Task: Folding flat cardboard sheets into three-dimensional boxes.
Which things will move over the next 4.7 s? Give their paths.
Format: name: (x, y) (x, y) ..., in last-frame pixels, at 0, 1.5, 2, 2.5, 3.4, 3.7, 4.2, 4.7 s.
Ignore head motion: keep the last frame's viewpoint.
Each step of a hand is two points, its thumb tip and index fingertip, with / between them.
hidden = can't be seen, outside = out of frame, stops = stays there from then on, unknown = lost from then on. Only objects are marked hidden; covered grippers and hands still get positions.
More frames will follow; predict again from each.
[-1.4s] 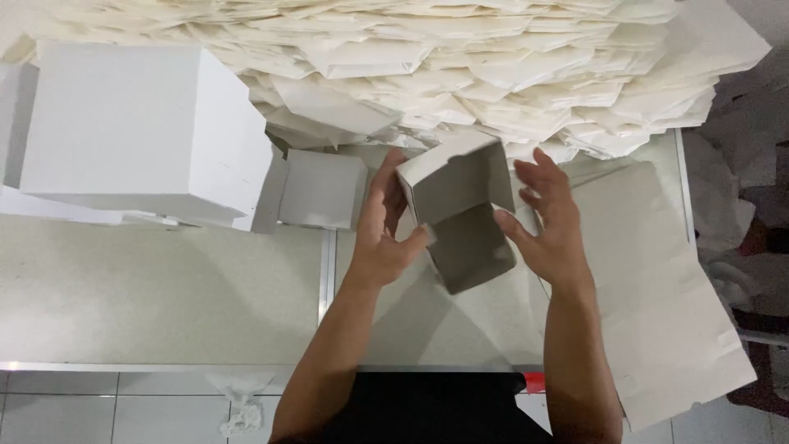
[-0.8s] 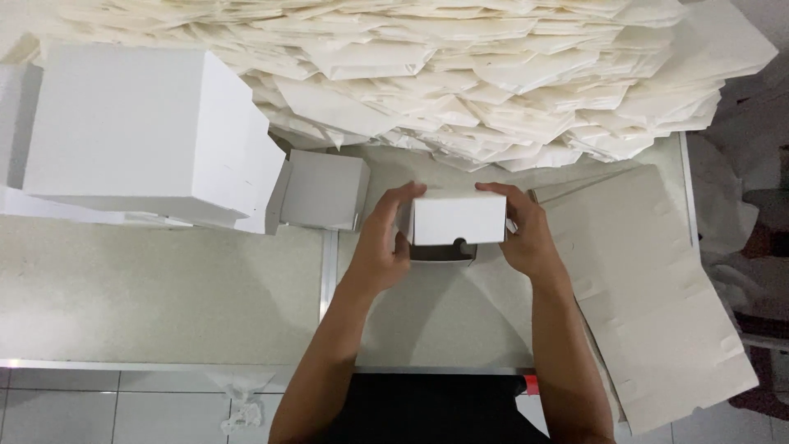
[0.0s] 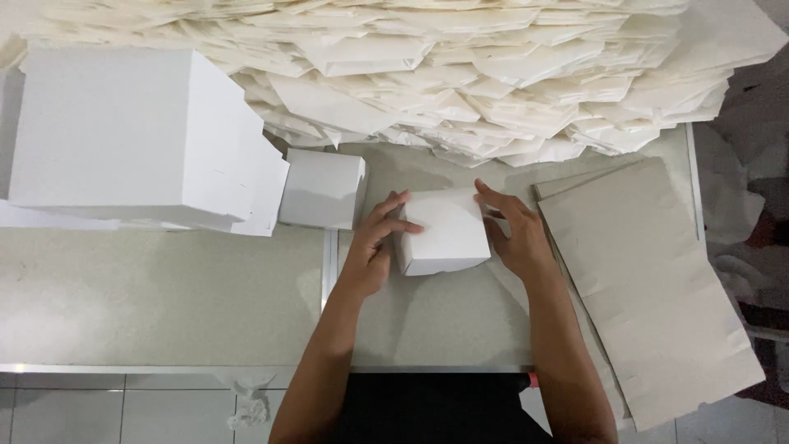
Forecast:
small white cardboard box: (444, 232) (441, 233) (468, 228) (461, 227) (463, 239) (441, 244) (425, 248) (425, 221)
left hand: (384, 245)/(420, 230) (419, 209)/(414, 196) (452, 250)/(443, 216) (448, 252)/(438, 221) (424, 278)/(419, 243) (439, 276)/(430, 242) (431, 289)/(412, 191) (412, 244)/(383, 211)
right hand: (487, 219)/(477, 198) (455, 277)/(464, 242) (503, 253)/(483, 213) (497, 259)/(490, 185) (510, 267)/(499, 207) (470, 292)/(478, 191) (442, 299)/(448, 207) (459, 260)/(479, 200)

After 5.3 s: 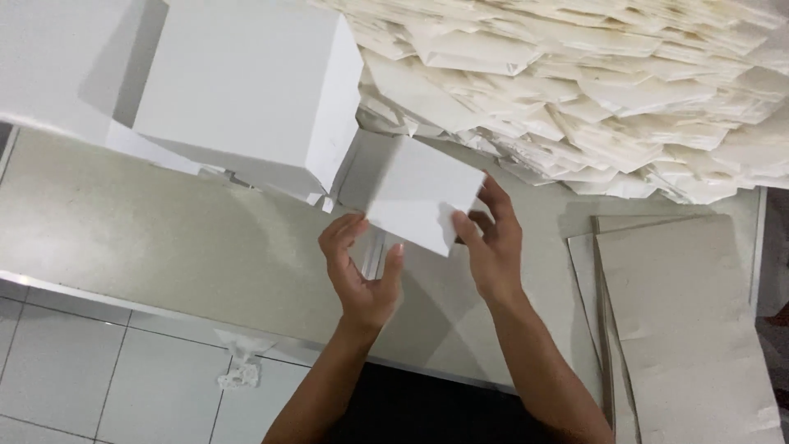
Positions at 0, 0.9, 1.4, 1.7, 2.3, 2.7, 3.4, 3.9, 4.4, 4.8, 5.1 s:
small white cardboard box: (424, 195) (406, 170) stops
die-cut cardboard sheet: (684, 343) (684, 343) (684, 343) (695, 340) (698, 352) (575, 337) (551, 306) (571, 326) (555, 298) stops
left hand: (402, 245)/(365, 225) (470, 262)/(449, 261) (589, 253)/(579, 242) (581, 246)/(573, 233) (576, 244)/(567, 232) (499, 217)/(509, 215) (464, 237)/(475, 223) (464, 237)/(483, 229) (498, 232)/(503, 258) (500, 234)/(502, 211) (516, 230)/(506, 219)
right hand: (458, 216)/(485, 182) (515, 202)/(540, 187) (588, 252)/(628, 235) (600, 249)/(622, 238) (645, 256)/(632, 270) (481, 310)/(482, 317) (591, 259)/(628, 233) (589, 252)/(604, 246) (516, 244)/(537, 211) (515, 238)/(531, 227) (520, 237)/(537, 216)

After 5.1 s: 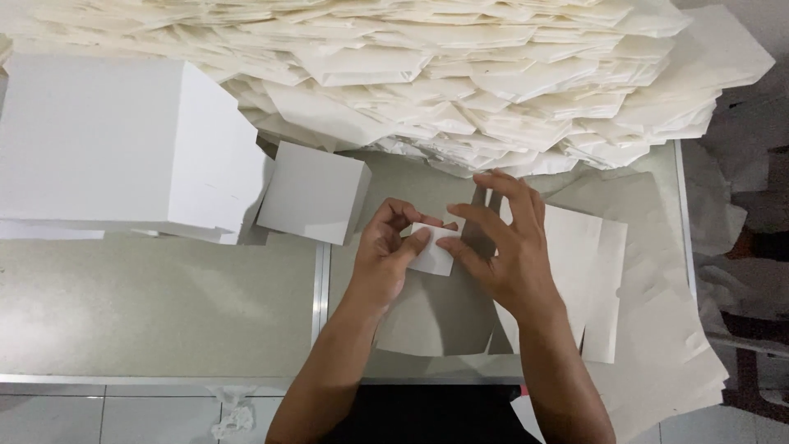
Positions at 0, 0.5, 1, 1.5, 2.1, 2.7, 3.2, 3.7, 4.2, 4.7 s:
left hand: (433, 231)/(422, 222) (433, 228)/(420, 220) (420, 238)/(404, 226) (418, 237)/(425, 228) (434, 246)/(433, 248) (412, 239)/(436, 233) (431, 257)/(430, 258) (430, 265)/(434, 241) (434, 258)/(435, 254) (440, 259)/(444, 256)
right hand: (437, 237)/(450, 213) (463, 242)/(499, 267) (485, 225)/(497, 201) (463, 236)/(468, 220) (458, 248)/(461, 253) (481, 232)/(489, 218) (487, 225)/(492, 214) (491, 220)/(494, 201) (459, 252)/(468, 253) (466, 265)/(469, 251)

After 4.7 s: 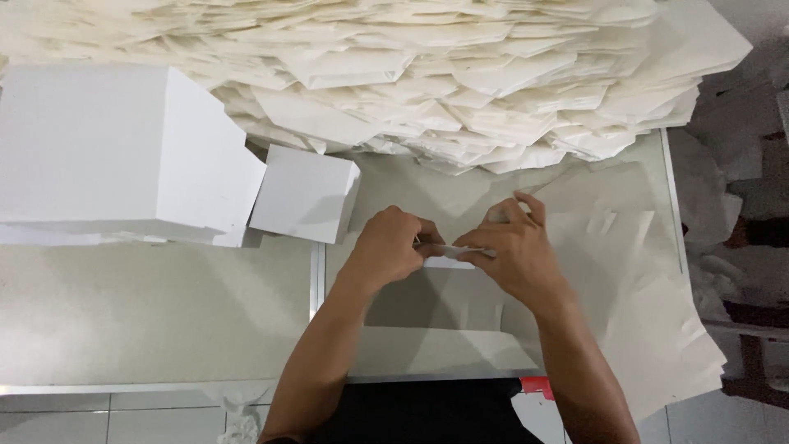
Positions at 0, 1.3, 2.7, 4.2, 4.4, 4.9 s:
die-cut cardboard sheet: (496, 284) (462, 273) (472, 272) (454, 277) (443, 278) (441, 282)
left hand: (431, 252)/(436, 250) (433, 232)/(449, 222) (454, 254)/(461, 226) (439, 247)/(442, 245) (426, 239)/(433, 242) (452, 244)/(447, 229)
right hand: (458, 258)/(460, 243) (487, 214)/(487, 199) (484, 206)/(491, 209) (484, 225)/(476, 204) (478, 222)/(478, 231) (473, 255)/(462, 246)

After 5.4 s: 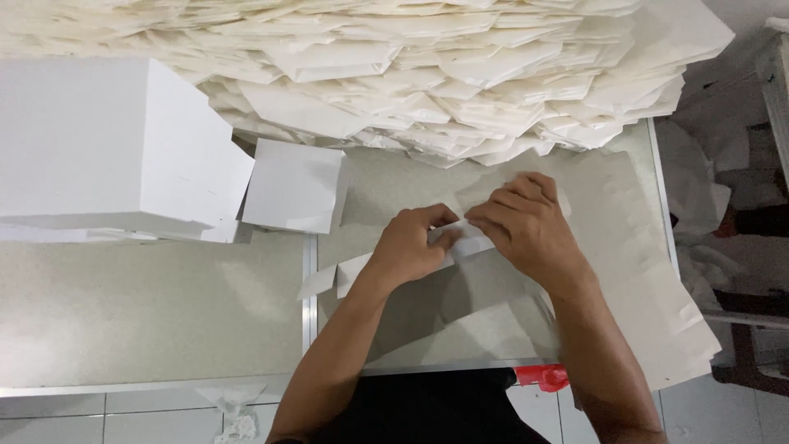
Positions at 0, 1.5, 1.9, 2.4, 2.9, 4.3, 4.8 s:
die-cut cardboard sheet: (444, 271) (473, 243) (446, 252) (443, 266) (436, 269) (441, 279) (455, 209)
left hand: (456, 234)/(459, 227) (426, 179)/(404, 216) (422, 225)/(420, 165) (368, 186)/(406, 154) (397, 202)/(399, 195) (413, 198)/(431, 192) (387, 172)/(379, 159)
right hand: (472, 218)/(472, 217) (521, 150)/(546, 113) (495, 170)/(508, 171) (459, 204)/(445, 198) (473, 196)/(472, 193) (446, 182)/(456, 200) (506, 171)/(540, 107)

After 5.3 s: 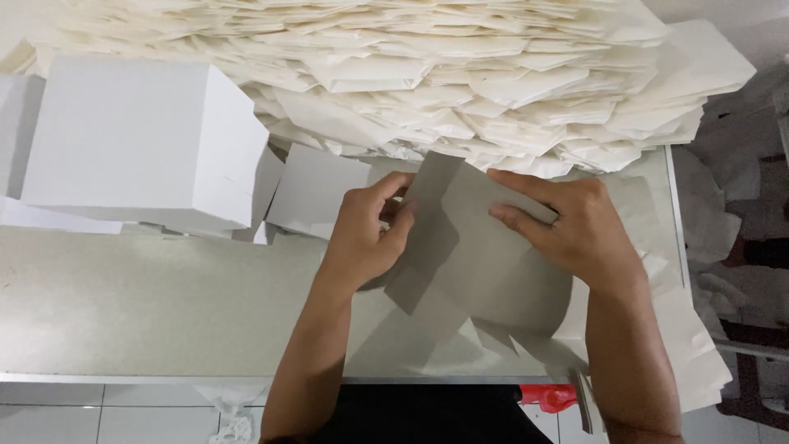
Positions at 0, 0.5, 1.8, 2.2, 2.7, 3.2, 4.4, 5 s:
die-cut cardboard sheet: (493, 257) (501, 260) (504, 266) (493, 271) (480, 278) (495, 269) (490, 279) (488, 278)
left hand: (411, 205)/(432, 186) (421, 221)/(438, 209) (427, 219)/(438, 209) (439, 221)/(446, 221) (416, 205)/(392, 181) (432, 198)/(417, 199) (445, 201)/(439, 216) (448, 228)/(447, 216)
right hand: (496, 213)/(494, 173) (477, 207)/(476, 170) (451, 223)/(460, 216) (451, 225)/(461, 224) (494, 183)/(494, 189) (536, 191)/(534, 202) (505, 189)/(527, 202) (502, 176)/(520, 201)

